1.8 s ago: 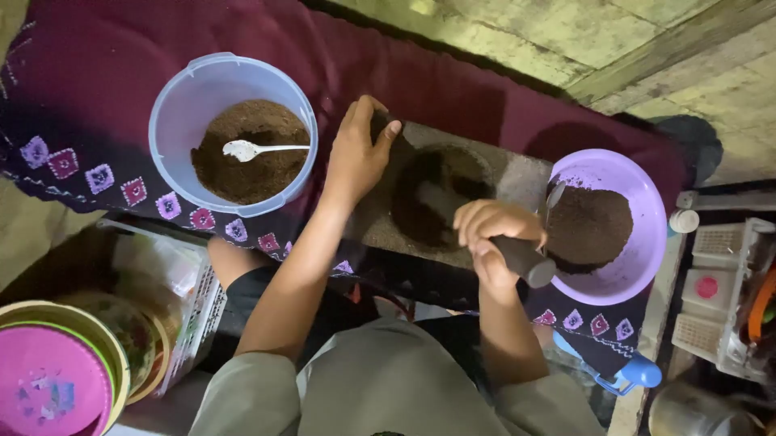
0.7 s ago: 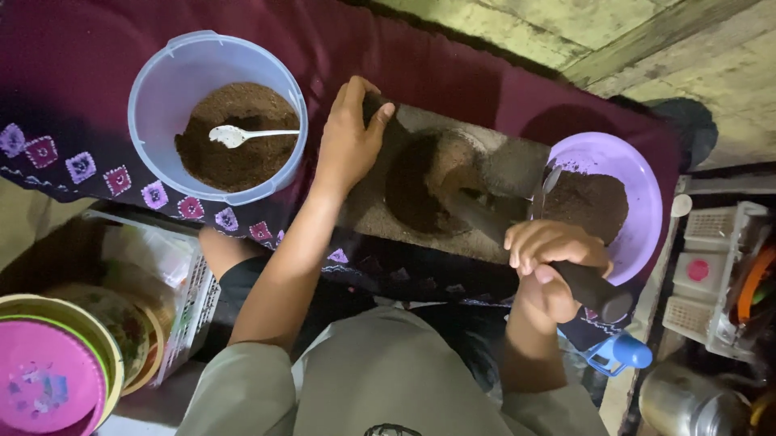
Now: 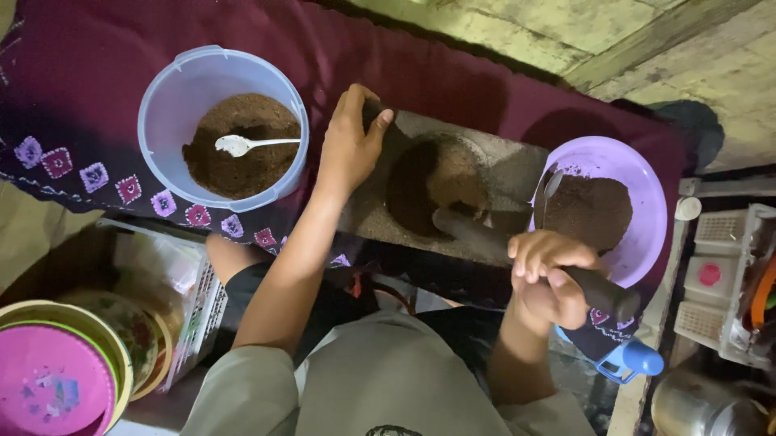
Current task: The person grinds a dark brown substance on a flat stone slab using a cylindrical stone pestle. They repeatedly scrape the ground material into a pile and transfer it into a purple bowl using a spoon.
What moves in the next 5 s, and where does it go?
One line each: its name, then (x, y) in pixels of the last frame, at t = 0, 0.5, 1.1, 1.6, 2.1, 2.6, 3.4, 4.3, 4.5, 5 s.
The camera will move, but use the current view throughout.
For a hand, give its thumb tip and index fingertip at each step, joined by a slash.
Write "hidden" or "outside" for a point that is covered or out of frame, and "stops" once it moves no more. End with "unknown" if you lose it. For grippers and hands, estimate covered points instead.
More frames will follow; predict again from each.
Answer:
dark cylindrical pestle: (533, 262) (509, 255) (517, 253) (507, 231) (525, 200) (532, 202) (534, 208) (528, 202) stops
left hand: (389, 110)/(376, 104) (387, 110)/(376, 103) (387, 113)/(373, 105) (389, 101)/(377, 96) (392, 89)/(381, 82) (385, 82)/(379, 69) (384, 128)/(380, 110) (534, 272)/(542, 259) (537, 272)/(550, 254) (540, 271)/(552, 249)
right hand: (549, 278)/(544, 279) (524, 287)/(519, 280) (539, 277)/(534, 274) (514, 236)/(513, 238) (540, 201)/(538, 205) (553, 196)/(557, 197) (520, 205)/(553, 185) (579, 255)/(604, 240) (577, 247)/(588, 243) (532, 234)/(536, 233)

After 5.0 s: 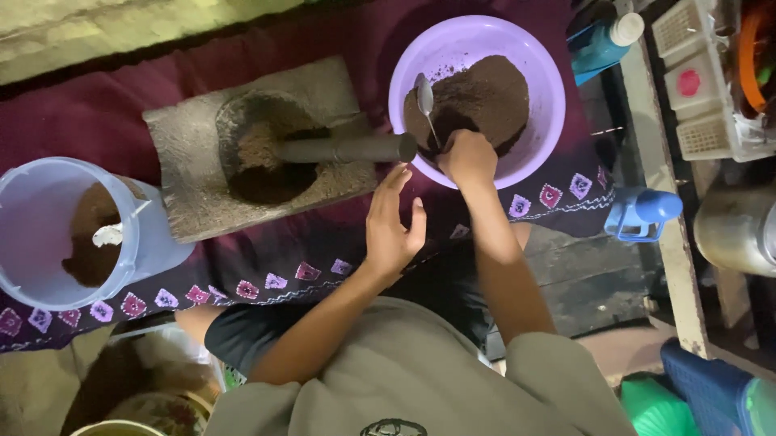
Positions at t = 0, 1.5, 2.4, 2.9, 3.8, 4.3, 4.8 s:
metal spoon: (430, 120) (471, 93) (242, 160) (231, 186) (199, 177) (214, 162) (206, 142)
left hand: (416, 199)/(409, 174) (372, 204)/(361, 182) (220, 224)/(215, 215) (259, 218)/(249, 202) (190, 198)/(188, 190) (204, 176)/(204, 170) (175, 140)/(184, 138)
right hand: (440, 157)/(445, 154) (476, 146)/(472, 141) (274, 203)/(271, 197) (274, 213)/(269, 208) (368, 180)/(364, 191) (367, 126)/(371, 123) (380, 133)/(375, 120)

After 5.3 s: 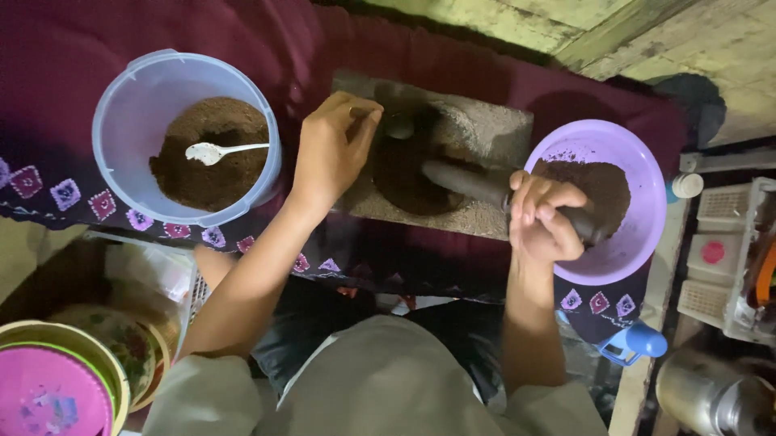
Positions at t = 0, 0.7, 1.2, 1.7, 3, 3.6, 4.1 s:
dark cylindrical pestle: (512, 199) (508, 194) (508, 205) (521, 210) (518, 216) (524, 214) (523, 213)
metal spoon: (383, 121) (389, 115) (392, 131) (395, 145) (400, 152) (403, 163) (418, 143)
left hand: (373, 110)/(380, 115) (379, 120)/(386, 122) (398, 130)/(401, 141) (372, 147)/(389, 152) (392, 154)/(396, 165) (378, 158)/(385, 169) (399, 136)/(413, 147)
right hand: (543, 214)/(544, 220) (535, 208)/(533, 215) (529, 231)/(532, 236) (547, 239)/(544, 249) stops

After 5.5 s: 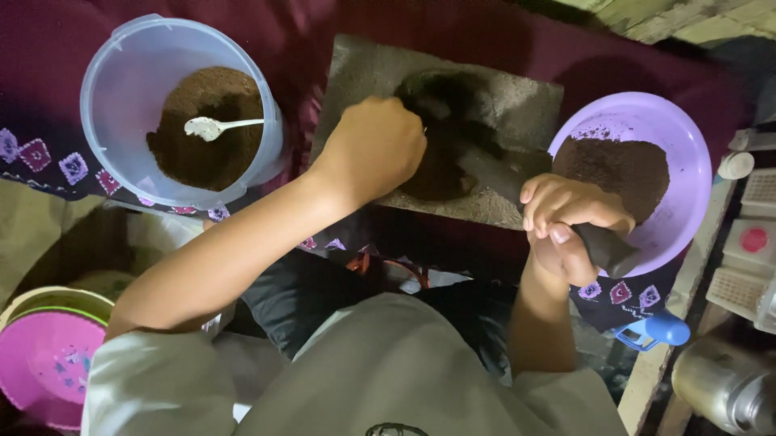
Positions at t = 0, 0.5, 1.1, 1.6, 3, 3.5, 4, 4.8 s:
dark cylindrical pestle: (541, 206) (541, 208) (540, 208) (535, 204) (564, 227) (568, 242) stops
metal spoon: (424, 128) (406, 110) (421, 115) (424, 123) (429, 126) (416, 140) (438, 122) (417, 100)
left hand: (404, 141)/(392, 156) (405, 119)/(390, 150) (407, 122)/(395, 128) (424, 121)/(421, 130) (418, 136)/(430, 127) (394, 142)/(420, 148) (422, 125)/(419, 134) (398, 110)/(384, 128)
right hand: (551, 231)/(554, 238) (550, 232)/(553, 239) (549, 231)/(552, 239) (550, 231)/(553, 238) (597, 272)/(592, 273) (603, 301)/(601, 296) (596, 294)/(598, 295) (600, 291)/(597, 292)

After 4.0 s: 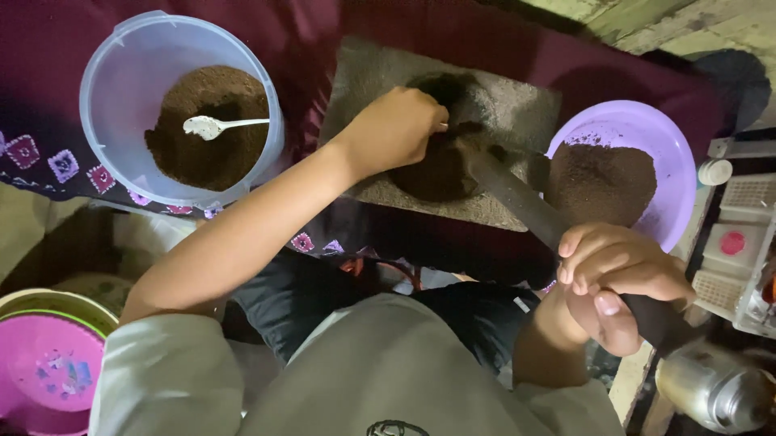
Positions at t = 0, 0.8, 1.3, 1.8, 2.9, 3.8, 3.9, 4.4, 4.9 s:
dark cylindrical pestle: (567, 236) (568, 238) (567, 239) (567, 242) (564, 241) (544, 173) (536, 166) (544, 181) (597, 162)
metal spoon: (441, 124) (424, 102) (420, 196) (425, 144) (428, 96) (402, 117) (398, 119) (401, 117) (404, 115)
left hand: (426, 126)/(422, 135) (404, 111)/(392, 129) (392, 213)/(408, 210) (404, 142)/(404, 152) (423, 108)/(409, 133) (392, 133)/(387, 150) (388, 118)/(394, 122) (394, 123)/(395, 133) (396, 121)/(402, 123)
right hand: (602, 291)/(602, 293) (604, 289)/(601, 290) (600, 288)/(601, 290) (597, 291)/(597, 291) (588, 281)/(579, 283) (559, 172)/(555, 185) (536, 167)/(532, 175) (548, 177)/(548, 197) (604, 138)/(619, 156)

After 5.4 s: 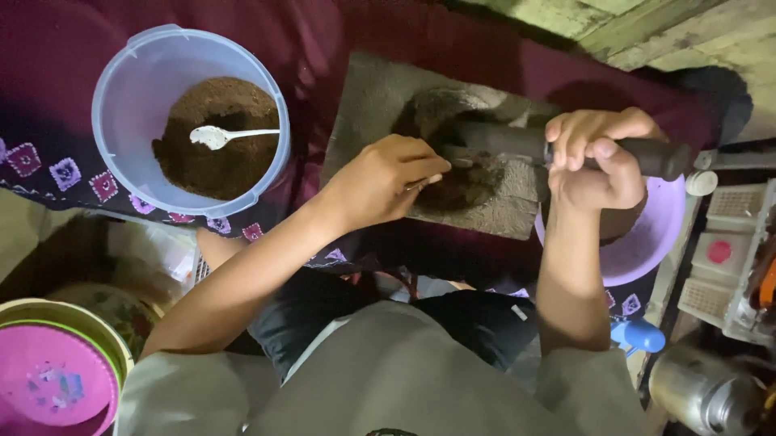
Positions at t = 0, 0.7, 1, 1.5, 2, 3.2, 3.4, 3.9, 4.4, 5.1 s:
dark cylindrical pestle: (558, 148) (554, 154) (552, 156) (551, 157) (551, 160) (551, 159) (552, 161) (547, 163) (565, 230) (572, 256)
metal spoon: (449, 165) (468, 175) (430, 204) (426, 192) (454, 199) (445, 197) (451, 192) (422, 169) (428, 136) (417, 116)
left hand: (440, 176)/(449, 171) (450, 188)/(467, 180) (407, 199)/(443, 201) (410, 186)/(420, 192) (453, 190)/(445, 196) (438, 189)/(440, 193) (437, 184)/(443, 196) (388, 171)/(395, 179) (401, 140)/(412, 145) (405, 129)/(394, 149)
right hand: (597, 141)/(600, 155) (578, 151)/(580, 163) (577, 153)/(579, 167) (574, 154)/(575, 165) (574, 158)/(577, 169) (572, 158)/(573, 169) (571, 159)/(574, 171) (569, 163)/(571, 177) (605, 268)/(607, 273) (594, 290)/(593, 294)

